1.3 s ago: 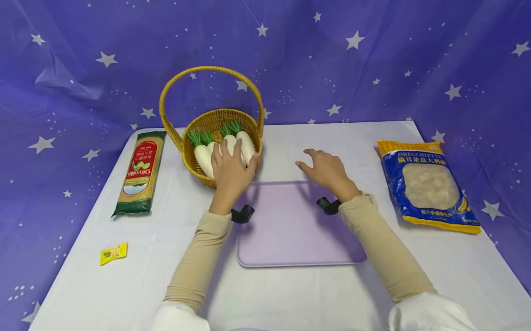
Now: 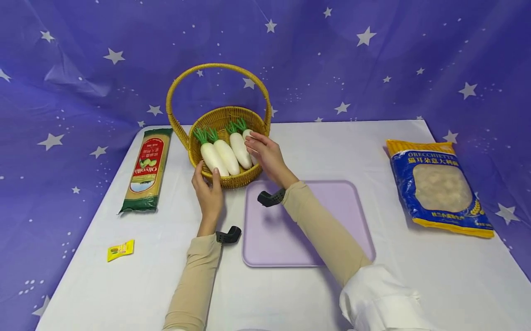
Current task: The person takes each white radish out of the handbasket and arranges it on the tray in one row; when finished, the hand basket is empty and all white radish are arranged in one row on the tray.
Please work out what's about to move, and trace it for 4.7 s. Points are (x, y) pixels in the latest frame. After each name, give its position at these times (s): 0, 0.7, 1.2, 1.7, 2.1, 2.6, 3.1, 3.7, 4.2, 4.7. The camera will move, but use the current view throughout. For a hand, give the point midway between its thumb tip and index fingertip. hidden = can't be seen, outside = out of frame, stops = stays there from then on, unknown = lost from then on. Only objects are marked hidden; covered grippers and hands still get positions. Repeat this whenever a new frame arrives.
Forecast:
white radish with green top: (251, 145) (251, 145) (252, 147) (250, 145) (250, 143) (247, 142) (244, 138) (249, 179) (255, 228) (252, 231)
right hand: (249, 137) (246, 127) (247, 135) (253, 137) (252, 137) (244, 135) (240, 133) (245, 181) (249, 233) (244, 231)

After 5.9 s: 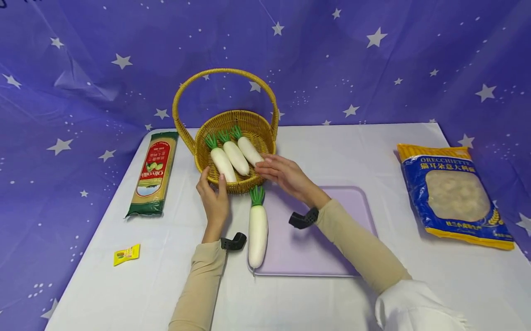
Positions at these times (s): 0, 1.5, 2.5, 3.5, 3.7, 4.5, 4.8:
white radish with green top: (251, 153) (250, 153) (257, 149) (299, 235) (298, 235) (305, 236) (308, 236)
right hand: (262, 159) (247, 146) (256, 145) (293, 237) (292, 237) (298, 233) (301, 233)

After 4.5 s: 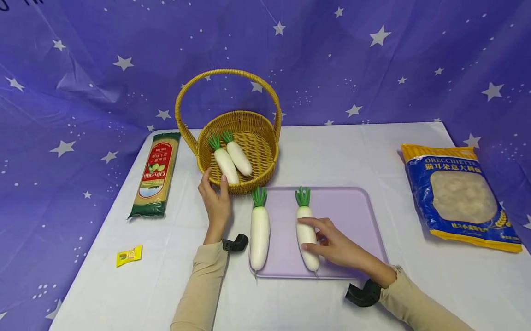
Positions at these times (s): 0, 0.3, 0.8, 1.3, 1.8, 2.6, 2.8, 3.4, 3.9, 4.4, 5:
white radish with green top: (239, 158) (239, 158) (239, 158) (239, 158) (239, 158) (239, 158) (237, 156) (236, 156) (230, 153) (240, 147) (317, 210)
right hand: (300, 234) (303, 235) (296, 237) (302, 219) (285, 174) (239, 143) (236, 150) (232, 152) (225, 150) (242, 145) (323, 210)

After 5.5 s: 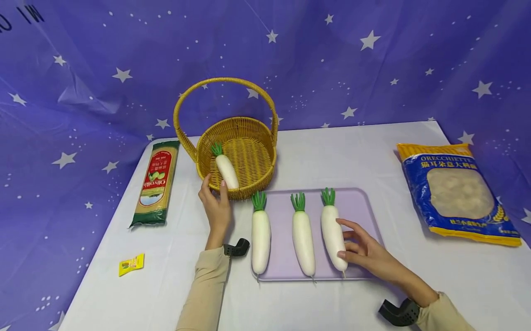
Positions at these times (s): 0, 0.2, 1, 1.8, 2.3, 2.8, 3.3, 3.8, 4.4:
right hand: (339, 238) (340, 238) (339, 240) (328, 195) (259, 156) (219, 144) (223, 153) (229, 165) (217, 168)

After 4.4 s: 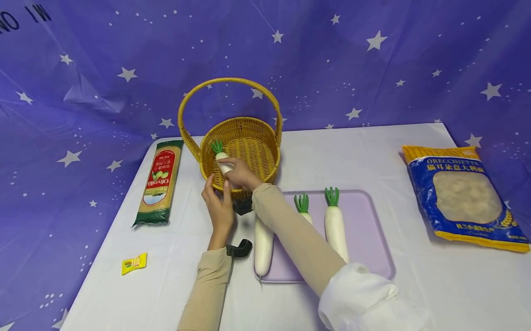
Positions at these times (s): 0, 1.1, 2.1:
white radish with green top: (226, 167) (249, 166) (378, 241)
right hand: (220, 168) (248, 161) (370, 241)

